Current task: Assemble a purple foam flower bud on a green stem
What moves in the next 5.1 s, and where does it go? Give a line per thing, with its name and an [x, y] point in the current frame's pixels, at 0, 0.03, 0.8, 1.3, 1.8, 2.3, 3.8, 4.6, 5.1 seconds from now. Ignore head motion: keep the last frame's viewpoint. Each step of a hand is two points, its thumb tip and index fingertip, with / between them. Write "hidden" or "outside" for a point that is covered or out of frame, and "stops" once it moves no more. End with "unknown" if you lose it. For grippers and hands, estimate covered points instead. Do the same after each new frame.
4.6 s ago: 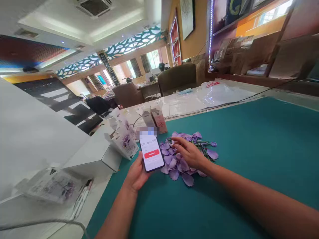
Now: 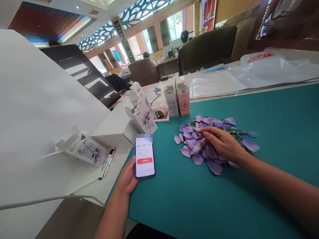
green stem with red tip: hidden hidden hidden hidden hidden hidden [194, 125] [208, 135] [212, 135]
small green stem connector: hidden hidden hidden hidden hidden hidden hidden [235, 128] [215, 133]
left hand: [137, 155]/[143, 151] [137, 155]/[143, 151] [137, 157]/[143, 156] [138, 153]/[141, 155] [138, 156]/[134, 152] [146, 168]/[134, 153] [197, 125]/[194, 126] [208, 135]/[209, 141] [219, 141]/[217, 133]
right hand: [202, 133]/[198, 135] [202, 133]/[198, 135] [203, 131]/[198, 134] [203, 131]/[198, 134] [203, 132]/[198, 134] [203, 131]/[198, 134] [241, 119]/[234, 119] [232, 128]/[238, 130] [213, 134]/[211, 134]

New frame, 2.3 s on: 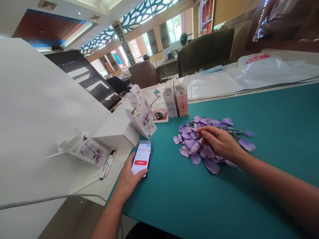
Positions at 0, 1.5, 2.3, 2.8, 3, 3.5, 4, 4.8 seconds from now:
green stem with red tip: hidden [192, 126] [205, 135] [209, 135] [208, 132] [201, 128] [203, 130] [207, 135]
small green stem connector: hidden hidden [232, 128] [212, 133] [212, 129] hidden hidden hidden
left hand: [146, 168]/[134, 153] [193, 125]/[192, 127] [205, 135]/[206, 141] [215, 140]/[214, 133] [210, 137]/[211, 135] [207, 130]/[202, 131] [207, 132]/[205, 133] [210, 137]/[209, 136]
right hand: [200, 131]/[195, 134] [238, 119]/[231, 119] [229, 128]/[235, 130] [210, 134]/[208, 134] [217, 127]/[212, 129] [239, 133]/[236, 136] [221, 139]/[226, 142] [221, 142]/[228, 146]

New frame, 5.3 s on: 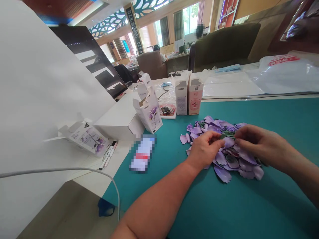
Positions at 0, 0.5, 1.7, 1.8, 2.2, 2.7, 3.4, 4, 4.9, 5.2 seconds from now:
green stem with red tip: [222, 137] [226, 138] [227, 140] [228, 140] [228, 141] [228, 141] [227, 140] stops
left hand: [225, 142]/[224, 138] [230, 144]/[231, 139] [232, 145]/[233, 142] [231, 146]/[233, 143] [228, 145]/[232, 143] [230, 145]/[234, 143] [229, 144]/[232, 144] [228, 140]/[225, 140] [236, 142]/[223, 136] [234, 142]/[223, 137]
right hand: [233, 140]/[235, 141] [231, 136]/[234, 140] [231, 138]/[232, 141] [231, 138]/[232, 142] [230, 139]/[232, 144] [229, 140]/[231, 144] [227, 140]/[232, 145] [239, 131]/[236, 136] [237, 147]/[234, 149] [235, 148]/[234, 149]

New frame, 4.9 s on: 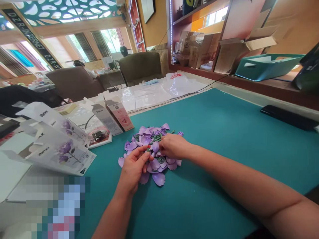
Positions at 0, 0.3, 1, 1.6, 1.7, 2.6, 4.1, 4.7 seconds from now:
green stem with red tip: [149, 150] [149, 150] [143, 149] [144, 149] [144, 150] [134, 149] [136, 149] [149, 150]
green stem segment: hidden hidden hidden [159, 134] [159, 134] [145, 152] [145, 152] hidden
left hand: [152, 152]/[149, 148] [151, 152]/[148, 149] [147, 150]/[145, 146] [149, 151]/[146, 149] [148, 150]/[145, 149] [134, 146]/[130, 147] [135, 146]/[133, 147] [152, 153]/[151, 152]
right hand: [162, 151]/[163, 153] [162, 152]/[163, 152] [165, 133]/[162, 134] [163, 137]/[158, 136] [162, 136]/[156, 131] [150, 156]/[148, 156] [150, 157]/[150, 156] [150, 144]/[150, 135]

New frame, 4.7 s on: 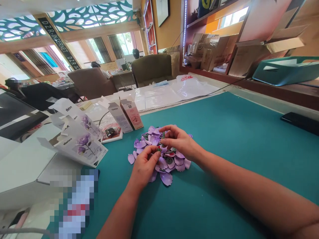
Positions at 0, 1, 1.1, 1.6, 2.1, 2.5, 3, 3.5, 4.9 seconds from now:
green stem with red tip: [159, 148] [158, 146] [159, 146] [157, 149] [156, 148] [158, 148] [152, 148] [146, 152] [154, 148]
left hand: [162, 152]/[161, 151] [160, 151]/[161, 153] [158, 151]/[160, 153] [158, 153]/[157, 158] [158, 154]/[156, 158] [159, 154]/[160, 155] [155, 148]/[155, 154] [149, 146]/[149, 146] [156, 154]/[158, 147]
right hand: [161, 143]/[161, 134] [158, 140]/[164, 140] [158, 142]/[164, 141] [156, 146]/[164, 153] [154, 148]/[162, 154] [154, 149]/[165, 154] [167, 131]/[166, 136] [172, 141]/[169, 143] [160, 142]/[163, 141]

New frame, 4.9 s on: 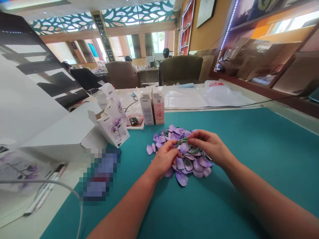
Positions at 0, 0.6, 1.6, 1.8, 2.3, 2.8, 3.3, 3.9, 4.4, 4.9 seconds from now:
green stem with red tip: [178, 144] [183, 150] [184, 149] [183, 149] [178, 148] stops
green stem segment: [184, 140] [186, 148] [187, 150] [186, 149] hidden hidden hidden hidden hidden hidden
left hand: [180, 151]/[182, 144] [184, 153]/[188, 151] [186, 152]/[185, 156] [186, 151]/[185, 155] [182, 149]/[184, 145] [181, 149]/[183, 144] [180, 147]/[181, 142] [180, 147]/[180, 142] [179, 146]/[179, 141] [181, 148]/[181, 144]
right hand: [187, 140]/[188, 140] [184, 146]/[187, 149] [183, 149]/[185, 151] [184, 148]/[186, 151] [195, 138]/[191, 139] [190, 144]/[187, 144] [188, 143]/[187, 147] [182, 147]/[183, 146] [184, 149]/[183, 151] [187, 141]/[183, 135]

